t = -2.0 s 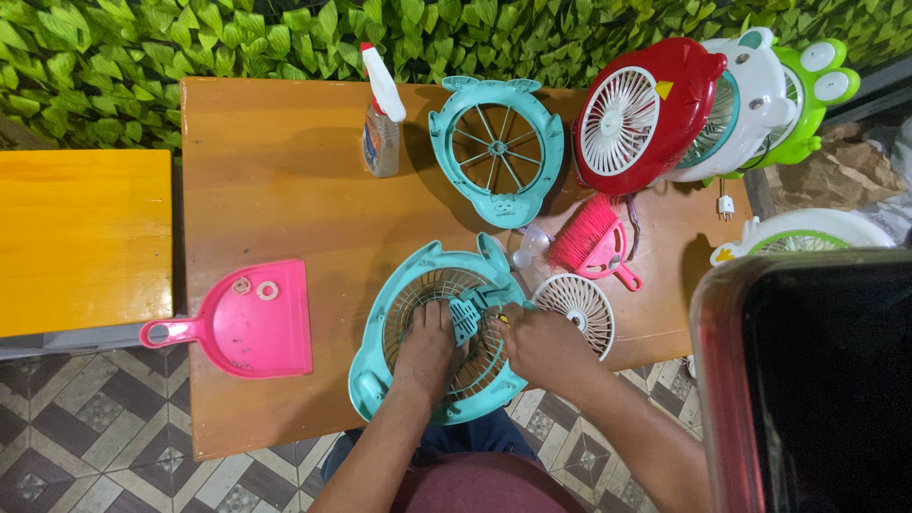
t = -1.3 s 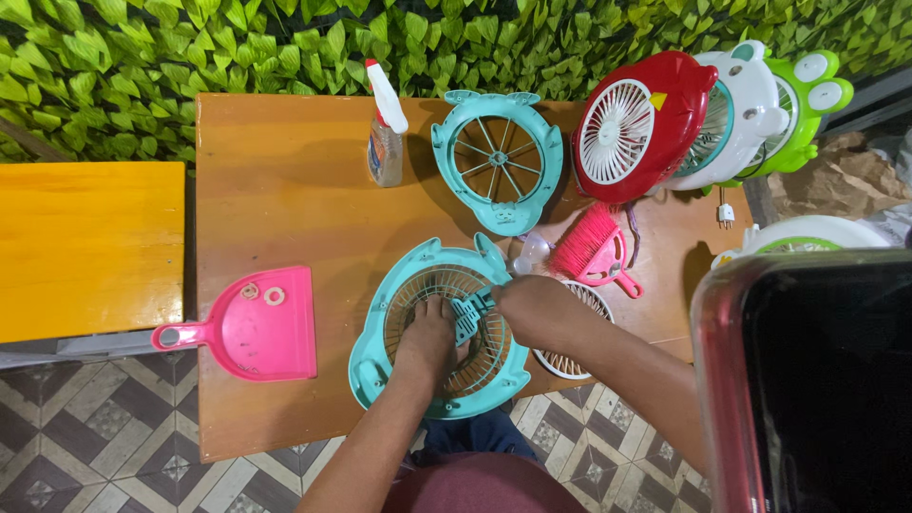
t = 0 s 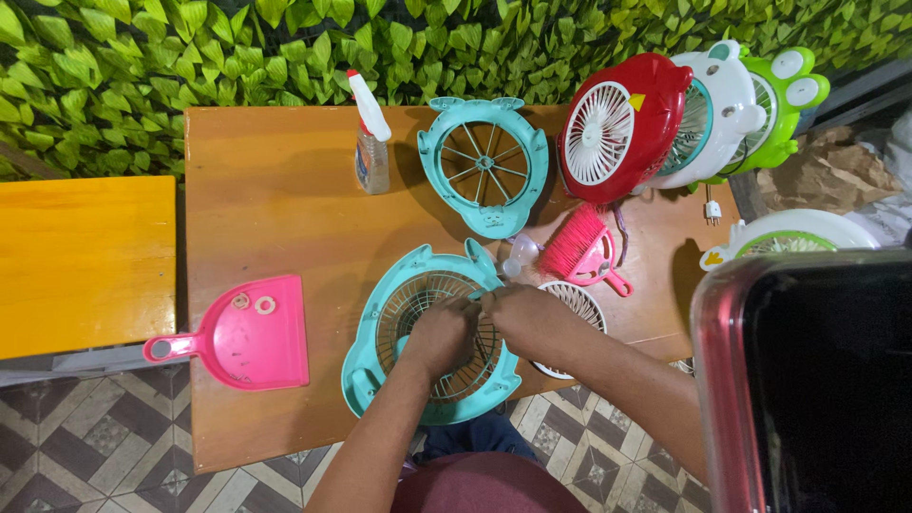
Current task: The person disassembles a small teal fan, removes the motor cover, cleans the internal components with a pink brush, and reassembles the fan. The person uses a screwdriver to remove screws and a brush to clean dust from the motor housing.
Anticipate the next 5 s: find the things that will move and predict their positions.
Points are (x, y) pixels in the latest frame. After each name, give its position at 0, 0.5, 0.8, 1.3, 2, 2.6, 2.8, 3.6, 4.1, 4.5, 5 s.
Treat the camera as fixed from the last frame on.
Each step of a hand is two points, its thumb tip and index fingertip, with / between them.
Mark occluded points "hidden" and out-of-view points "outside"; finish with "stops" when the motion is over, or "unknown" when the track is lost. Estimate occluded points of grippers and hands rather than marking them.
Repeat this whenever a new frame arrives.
left hand: (467, 328)/(474, 317) (467, 331)/(476, 314) (468, 325)/(472, 316) (471, 323)/(475, 311) (475, 320)/(471, 317) (476, 322)/(477, 316) (472, 325)/(477, 316) (470, 318)/(469, 316) (471, 321)/(472, 317) (472, 316)/(469, 315) (482, 316)/(476, 314)
right hand: (502, 322)/(493, 308) (509, 316)/(505, 305) (492, 318)/(481, 291) (488, 317)/(499, 286) (494, 321)/(505, 311) (509, 319)/(500, 303) (489, 322)/(518, 308) (488, 308)/(516, 301) (488, 306)/(507, 301) (489, 313)/(511, 307) (501, 307)/(491, 286)

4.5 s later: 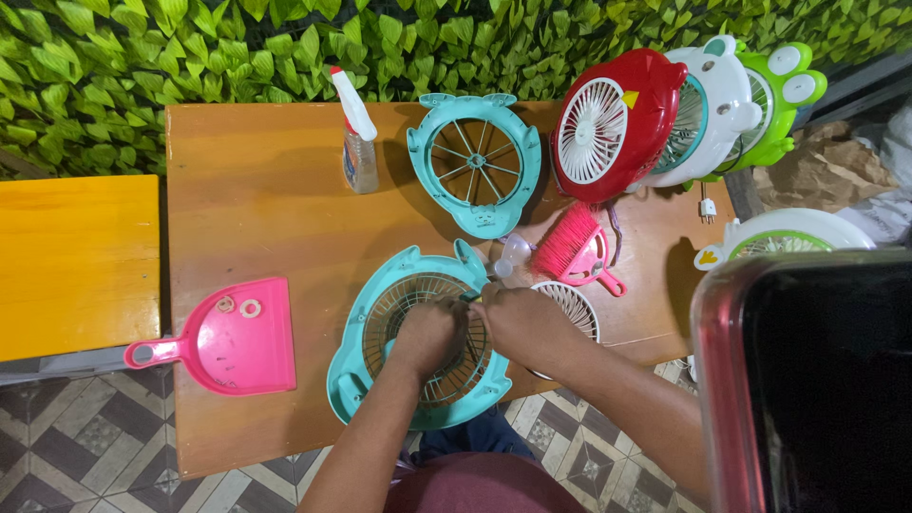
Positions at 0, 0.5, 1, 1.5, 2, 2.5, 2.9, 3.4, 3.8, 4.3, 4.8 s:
yellow and black screwdriver: hidden (479, 299) (483, 299) (492, 300) (566, 265) (495, 333) (518, 314) (448, 338) (442, 337) (434, 344) (420, 349)
left hand: (463, 317)/(460, 317) (473, 317)/(467, 316) (463, 315)/(462, 313) (429, 326)/(413, 286) (390, 354)/(366, 329) (367, 382)/(329, 370) (388, 377)/(355, 364) (390, 382)/(355, 359) stops
right hand: (479, 316)/(501, 309) (490, 311)/(480, 288) (475, 306)/(478, 289) (482, 300)/(478, 298) (552, 256)/(540, 272) (485, 338)/(496, 333) (504, 319)/(504, 321) (440, 342)/(446, 336) (432, 343)/(440, 335) (433, 347)/(460, 347) (433, 363)/(451, 349)

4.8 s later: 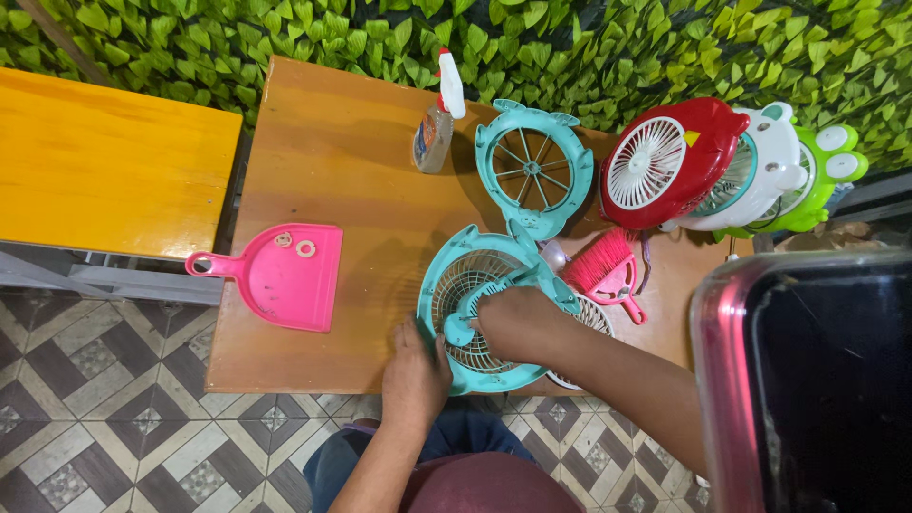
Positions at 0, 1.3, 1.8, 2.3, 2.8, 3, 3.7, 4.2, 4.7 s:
yellow and black screwdriver: (472, 318) (471, 298) (474, 301) (474, 302) (474, 302) (474, 303) hidden hidden (496, 309)
left hand: (442, 338)/(411, 312) (462, 316)/(465, 317) (466, 317)/(463, 313) (466, 315)/(461, 314) (465, 318)/(459, 314) (461, 316)/(459, 313) (465, 315)/(459, 314) (466, 320)/(461, 307) (450, 332)/(468, 299)
right hand: (482, 333)/(500, 325) (467, 311)/(487, 297) (487, 317)/(486, 300) (496, 328)/(479, 304) (493, 327)/(475, 303) (474, 325)/(479, 290) (482, 318)/(480, 299) (486, 326)/(478, 307) (490, 315)/(499, 312)

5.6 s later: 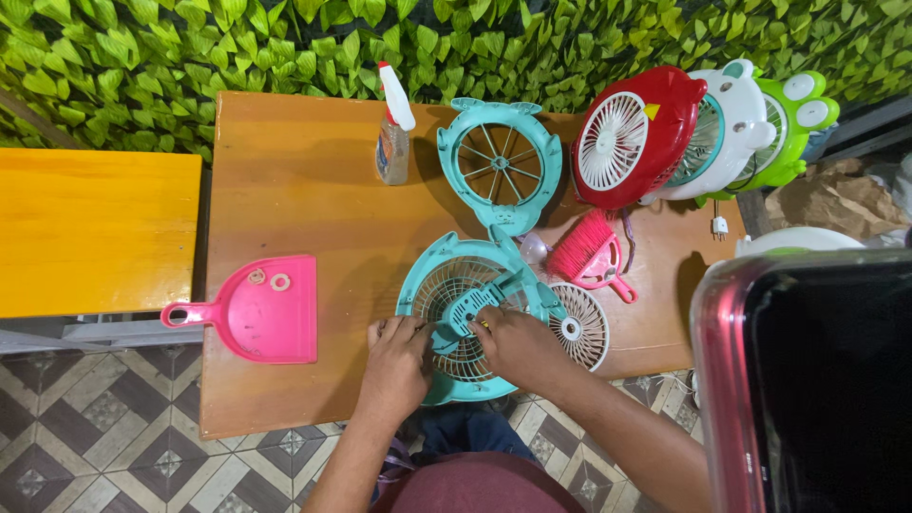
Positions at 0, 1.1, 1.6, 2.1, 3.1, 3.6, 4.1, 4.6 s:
yellow and black screwdriver: (476, 323) hidden hidden hidden hidden (465, 331) (546, 304) (559, 306)
left hand: (425, 351)/(434, 324) (429, 355)/(438, 333) (450, 353)/(448, 357) (445, 345)/(442, 348) (447, 349)/(443, 342) (444, 350)/(444, 339) (441, 345)/(443, 339) (454, 341)/(453, 326)
right hand: (474, 329)/(487, 325) (452, 368)/(445, 355) (458, 347)/(484, 348) (456, 347)/(465, 338) (457, 350)/(462, 338) (457, 339)/(459, 329) (539, 304)/(536, 299) (575, 299)/(568, 296)

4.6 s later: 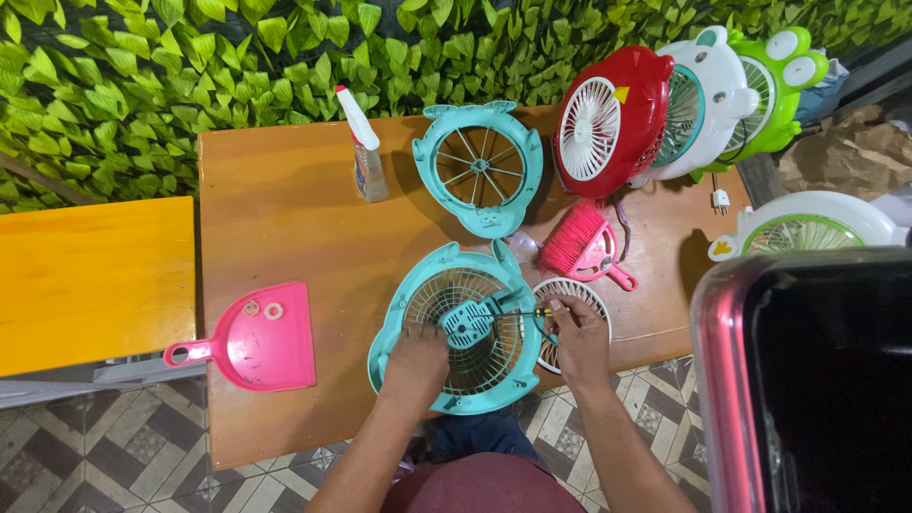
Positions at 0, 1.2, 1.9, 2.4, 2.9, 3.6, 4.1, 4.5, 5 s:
yellow and black screwdriver: (539, 312) (552, 324) (520, 313) (467, 316) (454, 320) (453, 320) (484, 311) (523, 318) (525, 319)
left hand: (436, 358)/(434, 342) (432, 353)/(432, 335) (419, 333)/(424, 332) (401, 341)/(419, 354) (397, 343)/(416, 357) (411, 338)/(415, 350) (435, 350)/(435, 342) (433, 349)/(434, 339) (435, 343)/(433, 329)
right hand: (554, 304)/(547, 301) (572, 312)/(563, 311) (522, 312)/(516, 307) (459, 318)/(462, 310) (444, 323)/(450, 315) (442, 327)/(448, 318) (472, 313)/(474, 306) (528, 313)/(523, 312) (532, 313)/(526, 311)

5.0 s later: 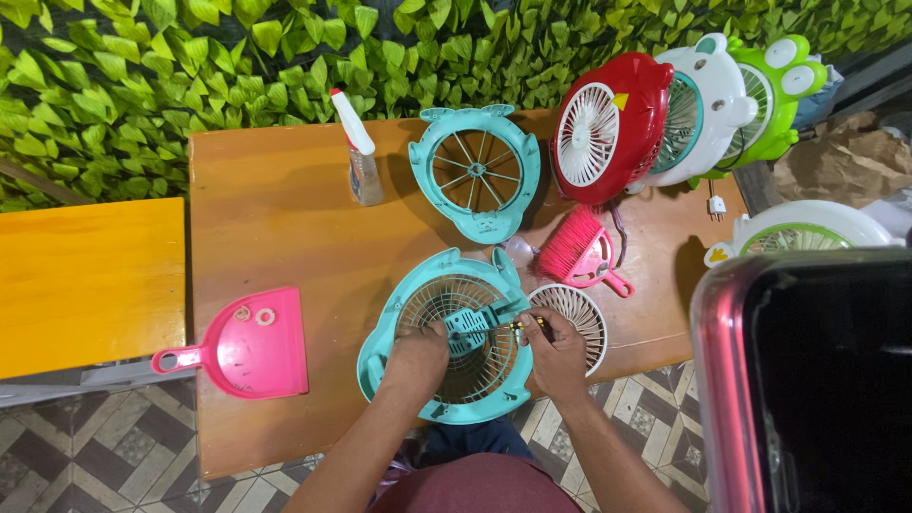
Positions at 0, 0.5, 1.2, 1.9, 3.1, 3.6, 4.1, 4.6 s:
yellow and black screwdriver: (519, 325) (516, 324) (518, 322) (512, 327) (556, 306) (558, 339) stops
left hand: (428, 349)/(426, 335) (429, 350)/(422, 339) (400, 337)/(404, 336) (246, 382)/(254, 378) (263, 379)/(244, 357) (478, 365)/(454, 308) (474, 352)/(457, 306) (473, 345)/(455, 295)
right hand: (525, 319)/(519, 317) (523, 319)/(519, 316) (526, 316)/(521, 315) (531, 317)/(523, 317) (582, 284)/(565, 297) (538, 336)/(544, 333) (531, 339)/(530, 339) (533, 336)/(534, 340)

